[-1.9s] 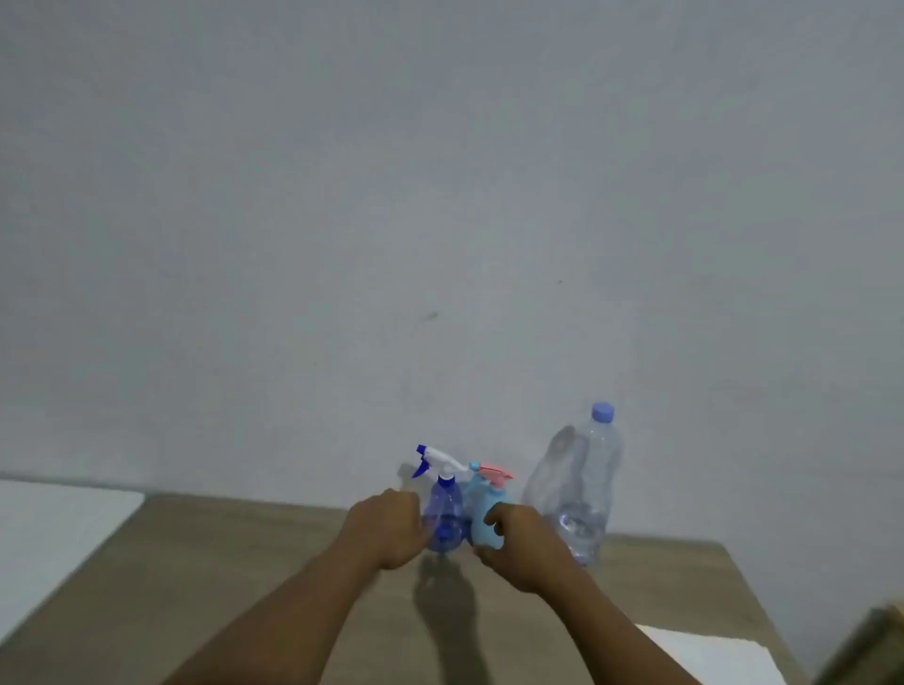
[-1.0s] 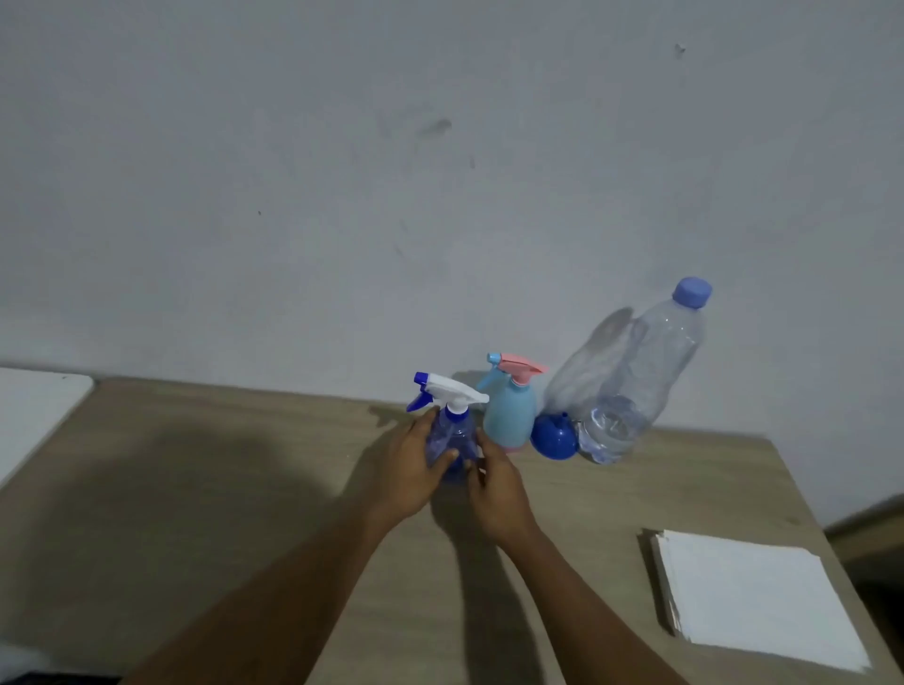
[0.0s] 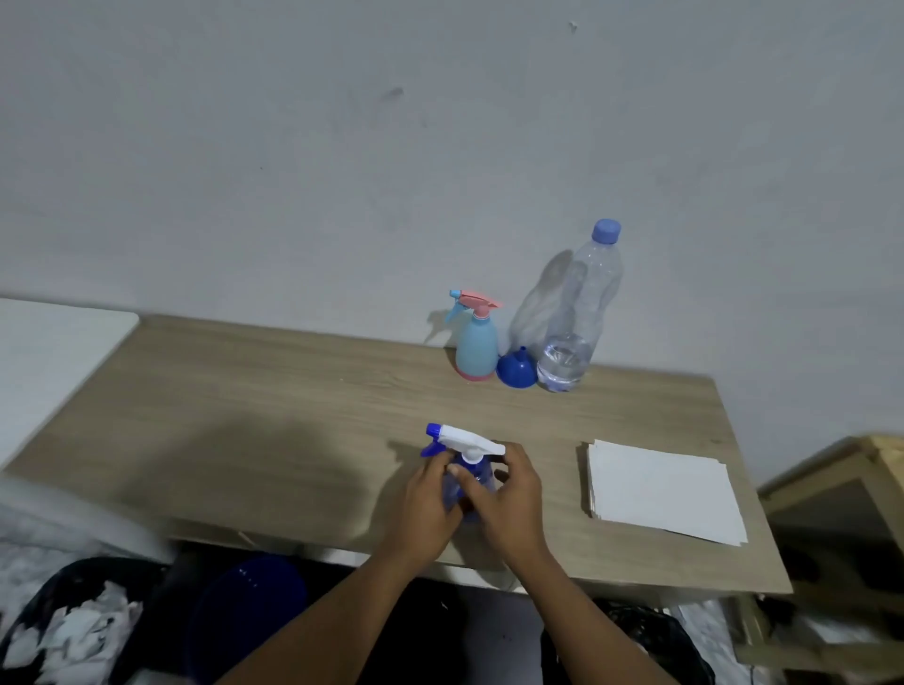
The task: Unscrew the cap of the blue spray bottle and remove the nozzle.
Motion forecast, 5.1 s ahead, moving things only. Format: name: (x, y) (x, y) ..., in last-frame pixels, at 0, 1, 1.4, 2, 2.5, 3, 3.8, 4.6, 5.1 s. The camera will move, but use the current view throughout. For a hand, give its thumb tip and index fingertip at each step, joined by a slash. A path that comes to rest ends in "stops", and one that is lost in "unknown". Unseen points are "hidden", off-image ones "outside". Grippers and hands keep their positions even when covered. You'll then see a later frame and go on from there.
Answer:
translucent blue spray bottle: (465, 483) (433, 490) (430, 489) (430, 492) (430, 492) (417, 485) (419, 485) (429, 485) (430, 483)
white and blue spray nozzle: (463, 442) (428, 444) (425, 444) (428, 445) (428, 444) (432, 446) (427, 442) (524, 384) (482, 438)
left hand: (455, 504)/(463, 460) (421, 490)/(430, 464) (422, 489)/(433, 466) (418, 486)/(427, 473) (415, 488)/(425, 472) (422, 483)/(429, 450) (420, 485)/(424, 442) (431, 496)/(427, 444) (434, 492)/(428, 439)
right hand: (460, 469)/(476, 453) (425, 470)/(440, 449) (417, 466)/(437, 448) (428, 470)/(431, 452) (416, 461)/(439, 449) (429, 467)/(429, 442) (422, 466)/(432, 438) (514, 411)/(527, 437) (483, 449)/(504, 455)

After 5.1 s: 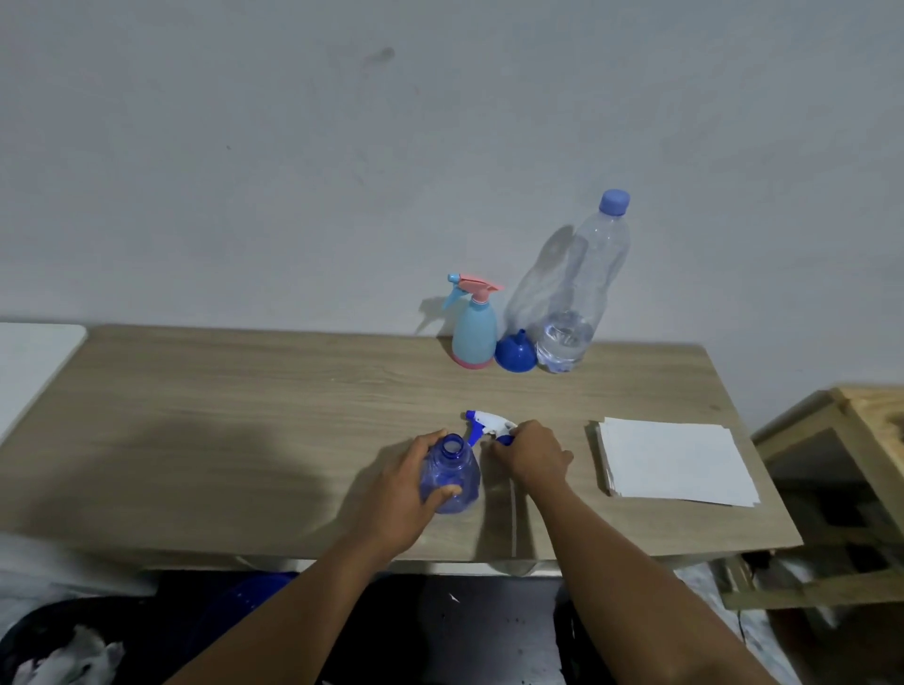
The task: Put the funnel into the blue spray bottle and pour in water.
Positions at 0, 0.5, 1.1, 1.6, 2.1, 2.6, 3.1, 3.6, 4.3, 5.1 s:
blue plastic funnel: (516, 352) (516, 352) (524, 382) (549, 470) (504, 443) (477, 434) (442, 421) (453, 430) stops
large clear water bottle: (585, 288) (585, 288) (585, 288) (585, 288) (585, 288) (585, 288) (585, 288) (585, 288) (585, 288) (600, 373)
pale blue bottle cap: (614, 202) (614, 202) (614, 202) (614, 202) (614, 202) (614, 202) (614, 202) (614, 202) (614, 202) (667, 284)
left hand: (456, 486)/(442, 431) (457, 487)/(444, 433) (457, 488)/(445, 430) (453, 489)/(442, 435) (444, 492)/(445, 440) (447, 485)/(450, 436) (451, 486)/(441, 461) (469, 497)/(443, 442) (603, 305)/(562, 294) (642, 356)/(609, 315)
right hand: (493, 436)/(514, 439) (508, 368)/(526, 354) (513, 389)/(537, 369) (531, 476)/(566, 458) (475, 467)/(510, 427) (431, 464)/(479, 408) (390, 459)/(436, 376) (520, 409)/(536, 388) (641, 306)/(636, 289) (659, 388)/(648, 336)

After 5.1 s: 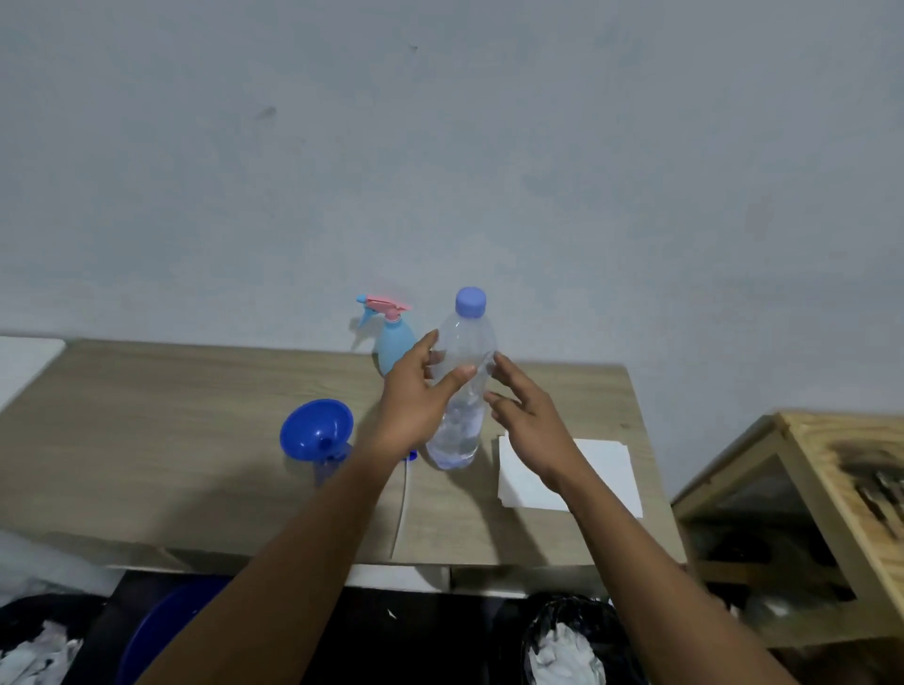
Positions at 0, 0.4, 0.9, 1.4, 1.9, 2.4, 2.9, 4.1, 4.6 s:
translucent blue spray bottle: (329, 468) (329, 468) (329, 468) (329, 468) (329, 468) (329, 468) (329, 468) (309, 501) (309, 500)
large clear water bottle: (462, 384) (445, 411) (445, 418) (445, 415) (446, 414) (447, 408) (447, 410) (380, 452) (407, 520)
pale blue bottle cap: (470, 301) (437, 334) (436, 332) (435, 331) (438, 328) (494, 444) (469, 522) hidden hidden
left hand: (471, 366)/(448, 329) (465, 389)/(414, 336) (455, 384)/(422, 337) (460, 383)/(419, 334) (461, 383)/(422, 336) (463, 385)/(424, 336) (463, 387)/(424, 338) (325, 471)/(293, 397) (329, 466)/(309, 407)
right hand: (497, 396)/(493, 350) (497, 400)/(484, 368) (417, 332)/(437, 328) (429, 330)/(433, 320) (425, 330)/(430, 307) (478, 441)/(478, 430) (462, 519)/(467, 506) (341, 426)/(364, 348) (345, 475)/(345, 392)

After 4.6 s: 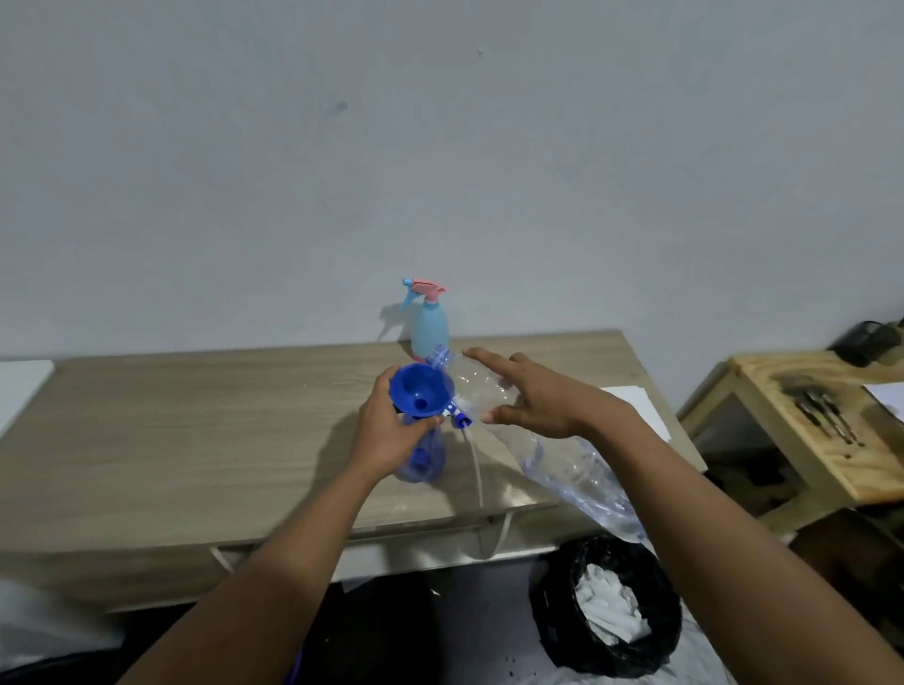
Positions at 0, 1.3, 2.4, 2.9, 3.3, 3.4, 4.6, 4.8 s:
translucent blue spray bottle: (421, 455) (421, 454) (427, 446) (428, 454) (425, 452) (423, 452) (411, 436) (410, 435)
blue plastic funnel: (421, 390) (418, 391) (423, 387) (421, 387) (426, 381) (427, 377) (495, 440) (492, 427)
large clear water bottle: (537, 442) (554, 443) (523, 340) (521, 332) stops
left hand: (443, 418)/(412, 370) (443, 420)/(411, 371) (445, 419)/(408, 371) (428, 431)/(423, 415) (427, 429)/(420, 414) (430, 429)/(421, 412) (420, 427)/(408, 407) (419, 427)/(409, 404)
right hand: (479, 413)/(466, 344) (496, 427)/(469, 365) (507, 333)/(566, 288) (418, 416)/(456, 342) (408, 411)/(439, 342) (409, 405)/(444, 338) (486, 455)/(507, 428) (476, 422)/(489, 408)

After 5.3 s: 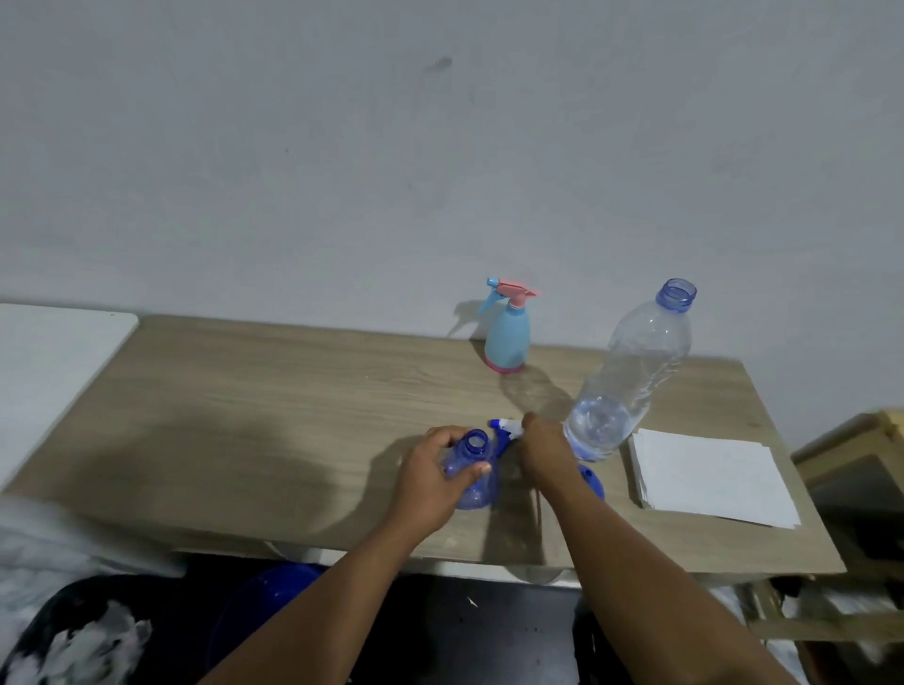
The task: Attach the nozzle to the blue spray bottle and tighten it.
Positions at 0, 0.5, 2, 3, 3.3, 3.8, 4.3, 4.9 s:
white and blue spray nozzle: (507, 431) (543, 325) (472, 423) (484, 421) stops
left hand: (486, 466)/(474, 437) (485, 468)/(475, 439) (467, 477)/(480, 454) (477, 479)/(473, 450) stops
right hand: (512, 432)/(521, 436) (537, 349)/(575, 329) (457, 451)/(506, 427) (467, 460)/(478, 438) (463, 458)/(479, 435) stops

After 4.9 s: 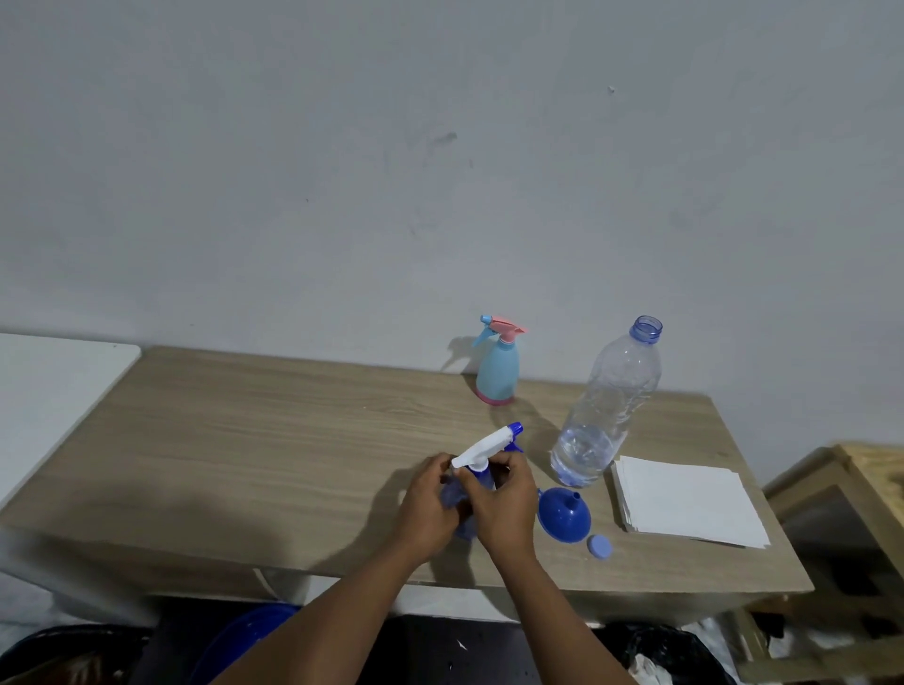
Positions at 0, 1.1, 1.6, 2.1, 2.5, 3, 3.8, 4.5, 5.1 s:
translucent blue spray bottle: (462, 501) (469, 511) (524, 537) (542, 581) (560, 583) (472, 435) (436, 366) stops
white and blue spray nozzle: (486, 446) (502, 446) (482, 426) (477, 466) (525, 461) (470, 363) (431, 311) stops
left hand: (472, 497)/(472, 468) (420, 546)/(381, 488) (420, 550)/(381, 488) (419, 549)/(380, 489) (421, 549)/(381, 488) (418, 557)/(378, 463) (413, 554)/(381, 455) (418, 552)/(379, 456) (500, 386)/(485, 356)
right hand: (459, 470)/(481, 456) (480, 443)/(488, 435) (474, 408)/(456, 423) (464, 446)/(479, 497) (503, 439)/(517, 480) (469, 372)/(475, 380) (445, 324)/(436, 315) (472, 478)/(479, 455) (520, 364)/(525, 356)

